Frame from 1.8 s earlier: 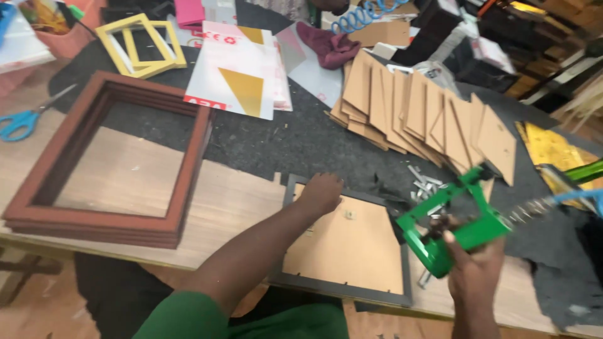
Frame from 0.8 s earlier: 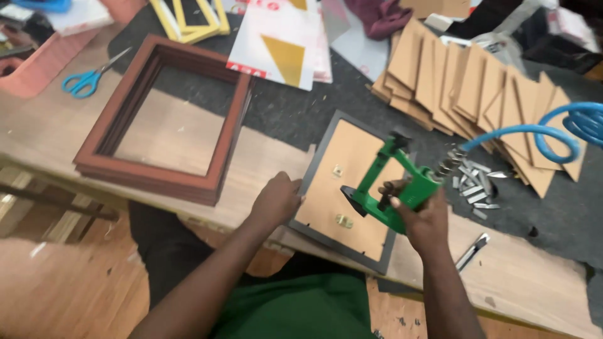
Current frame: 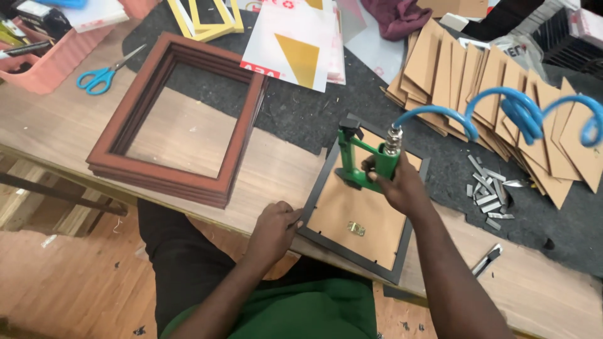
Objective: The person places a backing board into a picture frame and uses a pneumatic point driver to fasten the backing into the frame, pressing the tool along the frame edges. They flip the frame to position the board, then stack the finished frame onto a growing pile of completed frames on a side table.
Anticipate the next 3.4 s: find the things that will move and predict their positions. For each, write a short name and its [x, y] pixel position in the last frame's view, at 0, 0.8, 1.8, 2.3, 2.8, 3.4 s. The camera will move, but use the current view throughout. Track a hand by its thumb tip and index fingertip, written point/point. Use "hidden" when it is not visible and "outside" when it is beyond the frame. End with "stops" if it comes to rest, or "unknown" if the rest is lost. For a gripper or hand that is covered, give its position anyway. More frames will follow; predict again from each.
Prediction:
black picture frame with fitted backing: [363, 200] [371, 198] [368, 218] [369, 218] [374, 219] [372, 222]
green pneumatic point driver: [366, 158] [354, 146] [352, 182] [381, 160] [467, 202] [481, 209]
left hand: [300, 223]/[304, 211] [354, 277]/[349, 263] [296, 231]/[293, 217] [296, 234]/[295, 221] [293, 229]/[293, 216] [327, 197]/[317, 175]
right hand: [370, 176]/[377, 155] [358, 158]/[364, 139] [360, 199]/[366, 176] [383, 175]/[393, 152] [481, 206]/[480, 205] [432, 249]/[432, 238]

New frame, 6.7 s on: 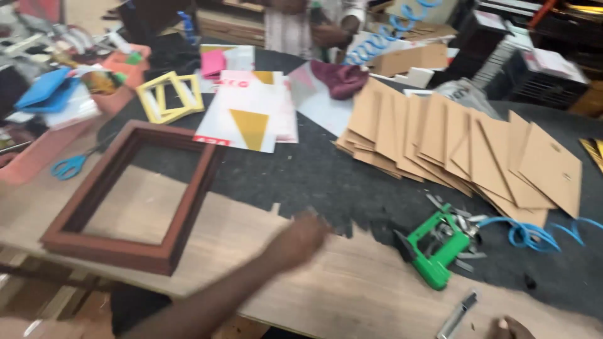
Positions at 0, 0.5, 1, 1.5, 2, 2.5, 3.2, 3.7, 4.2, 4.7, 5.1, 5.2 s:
brown picture frame with black back: [137, 188] [31, 228] outside [235, 283] [213, 300] [213, 300] [236, 297] [232, 298] [242, 287] [261, 279] [258, 272] [250, 271]
acrylic sheet with white protective film: [240, 111] [240, 111] [240, 111] [240, 111] [194, 140] [258, 233] [267, 290] [266, 292] [263, 291] [271, 283] stops
tan backing board with brass hangers: hidden hidden hidden hidden hidden hidden hidden hidden [336, 151] [340, 140] [343, 150] [337, 175]
left hand: [322, 245]/[330, 240] [130, 243]/[114, 237] outside outside [208, 178]/[210, 162] [197, 215]/[204, 211] [191, 274]/[197, 262] [188, 275]/[193, 262] [200, 285]/[194, 259] [208, 285]/[205, 260] [203, 278]/[204, 257] [197, 276]/[197, 257]

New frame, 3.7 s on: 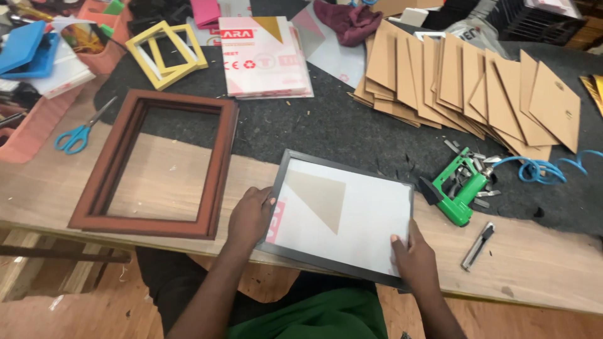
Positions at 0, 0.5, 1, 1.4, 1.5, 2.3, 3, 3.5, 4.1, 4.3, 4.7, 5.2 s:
green pneumatic point driver: [457, 186] [457, 186] [457, 186] [457, 186] [457, 186] [457, 186] [457, 186] [457, 186] [458, 175] [466, 180] [310, 203] [293, 192]
brown picture frame with black back: [339, 218] [340, 210] [342, 204] [342, 198] [341, 197] [337, 215] [340, 207] [342, 204] [338, 204] [335, 205] [334, 210] [334, 213]
tan backing board with brass hangers: hidden [413, 75] [420, 62] [447, 70] [428, 100] [324, 183] [352, 209] [341, 209] stops
left hand: [271, 200]/[271, 189] [282, 209]/[271, 186] [280, 210]/[272, 188] [277, 203]/[273, 185] [274, 201]/[270, 184] [270, 194]/[271, 189] [271, 195]/[274, 185] [271, 199]/[272, 188] [278, 227]/[272, 204] [278, 226]/[272, 205] [279, 230]/[275, 207] [279, 233]/[271, 208]
right hand: [392, 237]/[406, 220] [388, 236]/[394, 224] [406, 106]/[418, 97] [497, 101]/[483, 105] [514, 118]/[492, 127] [407, 200]/[408, 187] [415, 228]/[420, 226] [451, 205]/[456, 207] [462, 183]/[465, 181] [468, 198]/[473, 186] [336, 221]/[331, 201] [325, 206]/[322, 187]

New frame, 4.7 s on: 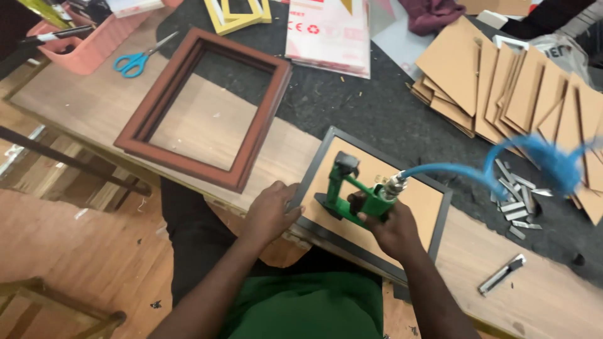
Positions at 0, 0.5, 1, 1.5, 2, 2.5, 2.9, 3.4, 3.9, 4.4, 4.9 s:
green pneumatic point driver: [358, 195] [338, 178] [355, 141] [502, 223] [596, 263] [450, 211] [366, 189] [377, 128] [395, 94] [373, 176] [353, 173]
brown picture frame with black back: [369, 207] [369, 211] [369, 211] [368, 205] [354, 180] [386, 188] [379, 188] [378, 183] [379, 180] [383, 203] [378, 206]
tan backing board with brass hangers: [371, 207] [371, 207] [371, 207] [368, 205] [353, 180] [382, 184] [382, 184] [382, 184] [379, 181] [383, 203] [380, 209]
left hand: [302, 210]/[303, 187] [300, 213]/[299, 186] [300, 209]/[299, 187] [315, 151]/[310, 152] [285, 153]/[290, 151] [335, 233]/[338, 242] [314, 208]/[316, 196] [314, 203]/[316, 188] [317, 209]/[320, 196] [383, 293]/[391, 285] [305, 201]/[306, 190]
right hand: [361, 218]/[362, 197] [354, 199]/[356, 179] [361, 162]/[367, 140] [463, 237]/[480, 217] [521, 264]/[548, 249] [439, 223]/[457, 200] [373, 215]/[375, 195] [385, 158]/[388, 138] [395, 120]/[400, 101] [382, 210]/[375, 192] [362, 199]/[362, 180]

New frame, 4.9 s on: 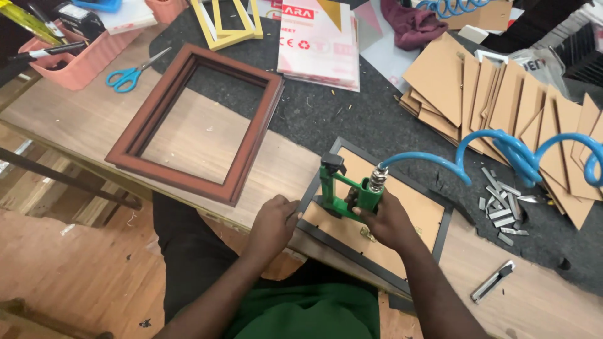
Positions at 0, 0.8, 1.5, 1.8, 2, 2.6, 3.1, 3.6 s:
green pneumatic point driver: [349, 191] [440, 202] [562, 257] [472, 219] [396, 206] [349, 186] [352, 121] [423, 171]
brown picture frame with black back: [373, 218] [380, 224] [372, 160] [358, 187] [361, 190] [357, 190] [357, 186] [356, 182]
tan backing board with brass hangers: [375, 220] [380, 224] [373, 160] [358, 187] stops
left hand: [300, 215]/[301, 203] [359, 180]/[359, 169] [334, 132]/[319, 132] [319, 185]/[308, 178] [304, 214]/[300, 196] [299, 234]/[301, 222] [299, 231]/[300, 216] [298, 228]/[296, 210]
right hand: [356, 211]/[356, 193] [438, 220]/[449, 201] [550, 276]/[579, 266] [464, 241]/[482, 221] [399, 228]/[406, 208] [360, 202]/[357, 184] [360, 139]/[358, 119] [424, 181]/[438, 160]

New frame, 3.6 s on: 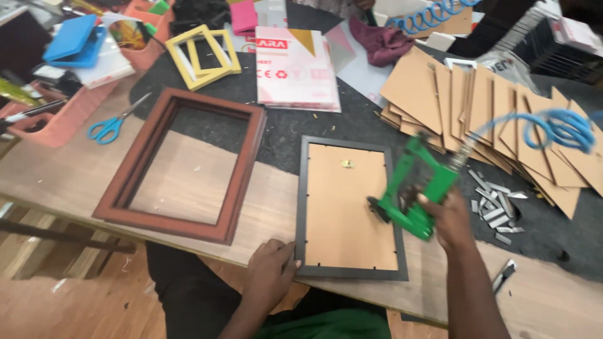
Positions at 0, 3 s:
brown picture frame with black back: [351, 207] outside
left hand: [298, 262]/[295, 243] outside/[571, 324]
right hand: [417, 198]/[427, 176] outside

